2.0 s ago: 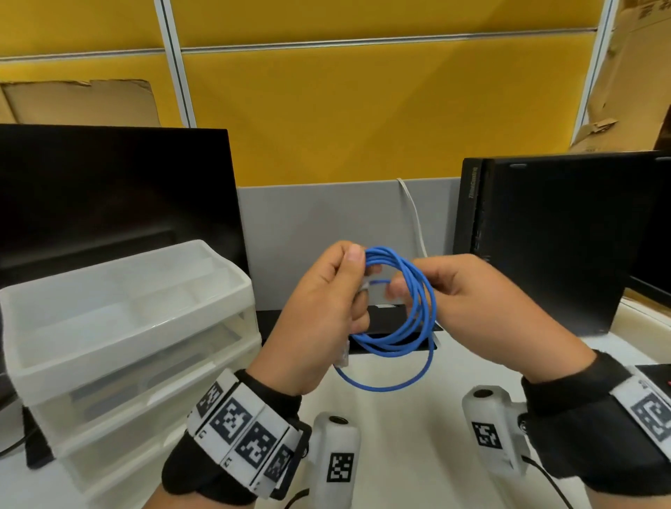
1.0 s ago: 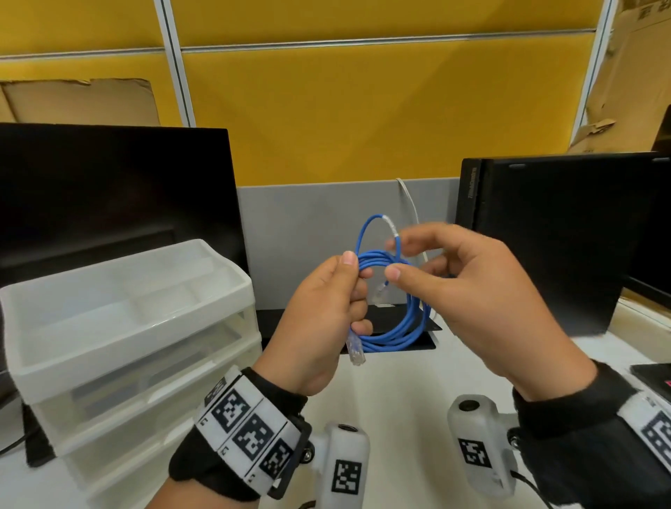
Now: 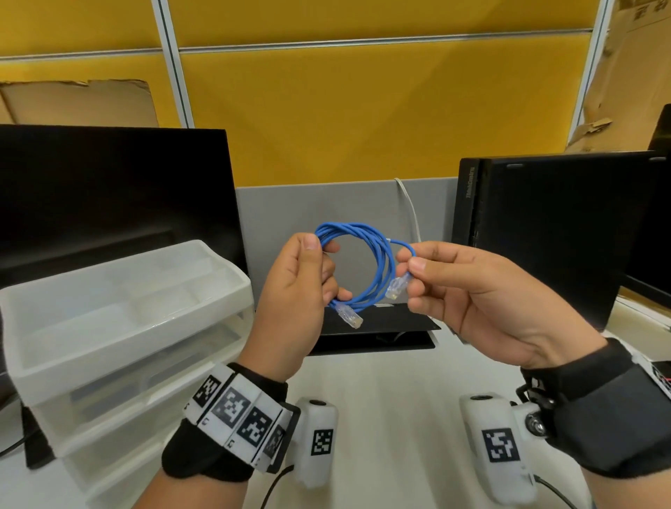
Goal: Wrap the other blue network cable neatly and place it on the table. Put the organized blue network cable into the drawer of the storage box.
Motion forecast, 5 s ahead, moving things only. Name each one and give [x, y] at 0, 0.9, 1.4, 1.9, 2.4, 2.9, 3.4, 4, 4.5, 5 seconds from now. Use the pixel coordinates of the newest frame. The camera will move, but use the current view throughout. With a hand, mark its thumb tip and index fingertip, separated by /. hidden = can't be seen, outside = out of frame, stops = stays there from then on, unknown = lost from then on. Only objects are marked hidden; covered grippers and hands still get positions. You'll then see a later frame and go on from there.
blue network cable: [356, 268] [363, 285] [368, 289] [372, 296] [370, 295] [366, 290] [367, 294] [374, 298] [521, 353] [603, 474]
left hand: [311, 235]/[340, 249] [374, 280]/[371, 276] [384, 298]/[378, 293] [384, 303]/[384, 310] [389, 311]/[386, 308] [374, 273]/[366, 286] [343, 250]/[364, 273] [342, 254]/[369, 277] [507, 342]/[514, 342] [613, 469]/[605, 463]
right hand: [415, 267]/[395, 261] [409, 273]/[401, 262] [408, 279]/[400, 268] [411, 283]/[403, 274] [406, 285]/[399, 275] [392, 276]/[395, 286] [394, 271]/[378, 277] [398, 269]/[380, 279] [578, 331]/[570, 349] [670, 471]/outside

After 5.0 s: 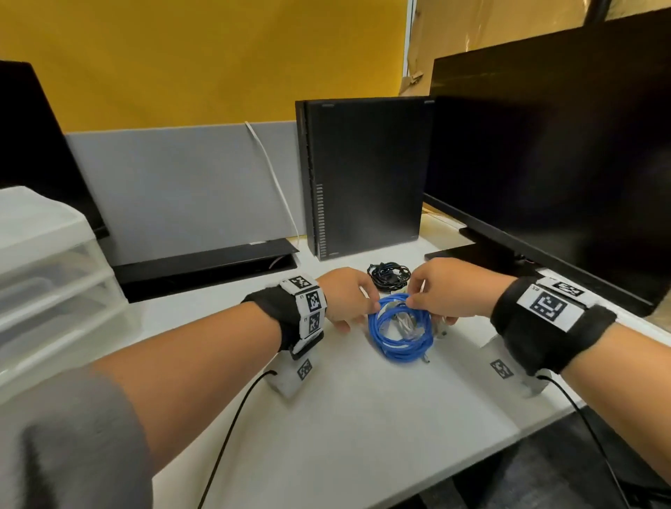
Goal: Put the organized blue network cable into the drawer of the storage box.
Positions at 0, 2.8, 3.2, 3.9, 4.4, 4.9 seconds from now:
blue network cable: [399, 323] [405, 323] hidden hidden [116, 370] [116, 370]

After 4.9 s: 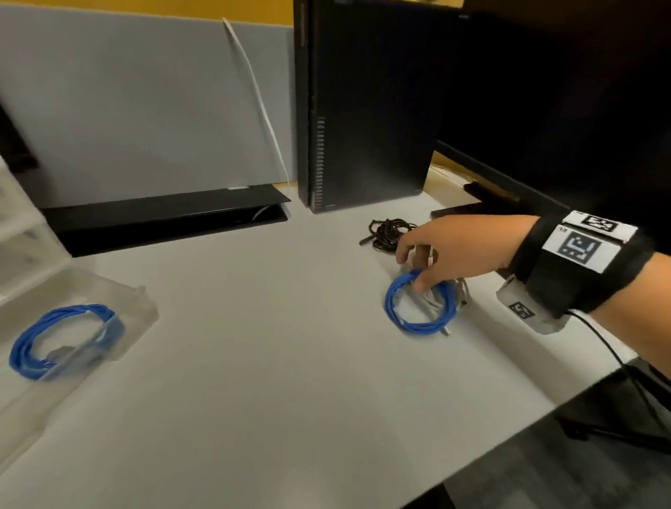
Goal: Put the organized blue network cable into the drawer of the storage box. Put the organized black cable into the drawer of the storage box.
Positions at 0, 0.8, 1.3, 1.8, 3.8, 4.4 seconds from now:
clear plastic drawer: [68, 357] [68, 357] [68, 357] hidden outside outside

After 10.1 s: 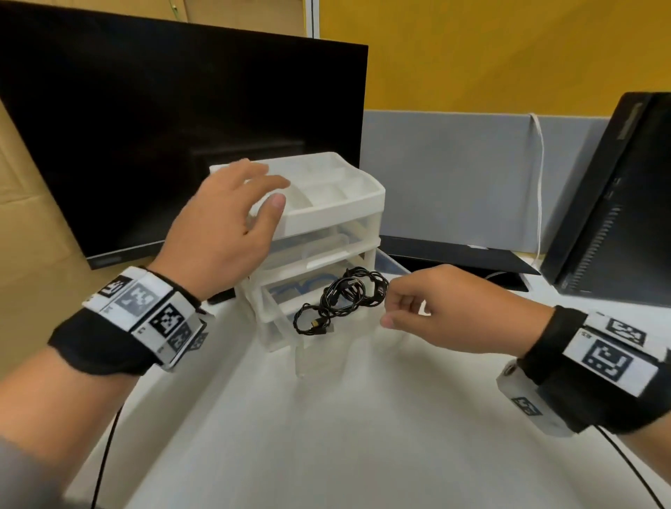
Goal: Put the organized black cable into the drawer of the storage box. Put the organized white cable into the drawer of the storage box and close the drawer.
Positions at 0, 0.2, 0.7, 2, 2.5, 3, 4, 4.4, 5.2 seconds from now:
clear plastic drawer: [338, 315] [326, 303] [310, 298] stops
coiled off-white cable: outside outside outside outside outside [621, 361] [381, 258] stops
left hand: [278, 197]/[285, 184] [277, 196]/[287, 198] [276, 198]/[283, 204] unknown
right hand: [381, 318]/[400, 323] [358, 301]/[365, 296] [323, 281]/[331, 269] unknown

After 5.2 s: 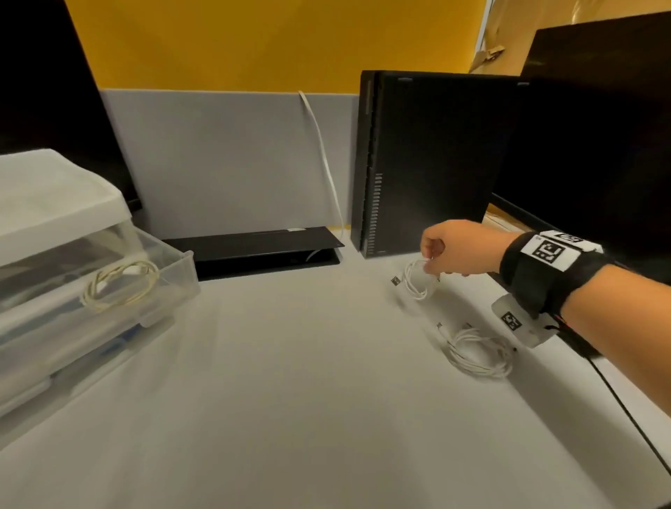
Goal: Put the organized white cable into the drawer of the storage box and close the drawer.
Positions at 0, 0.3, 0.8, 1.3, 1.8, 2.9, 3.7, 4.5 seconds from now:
coiled white cable: [478, 351] [478, 351] [478, 351] [478, 351] hidden hidden outside outside

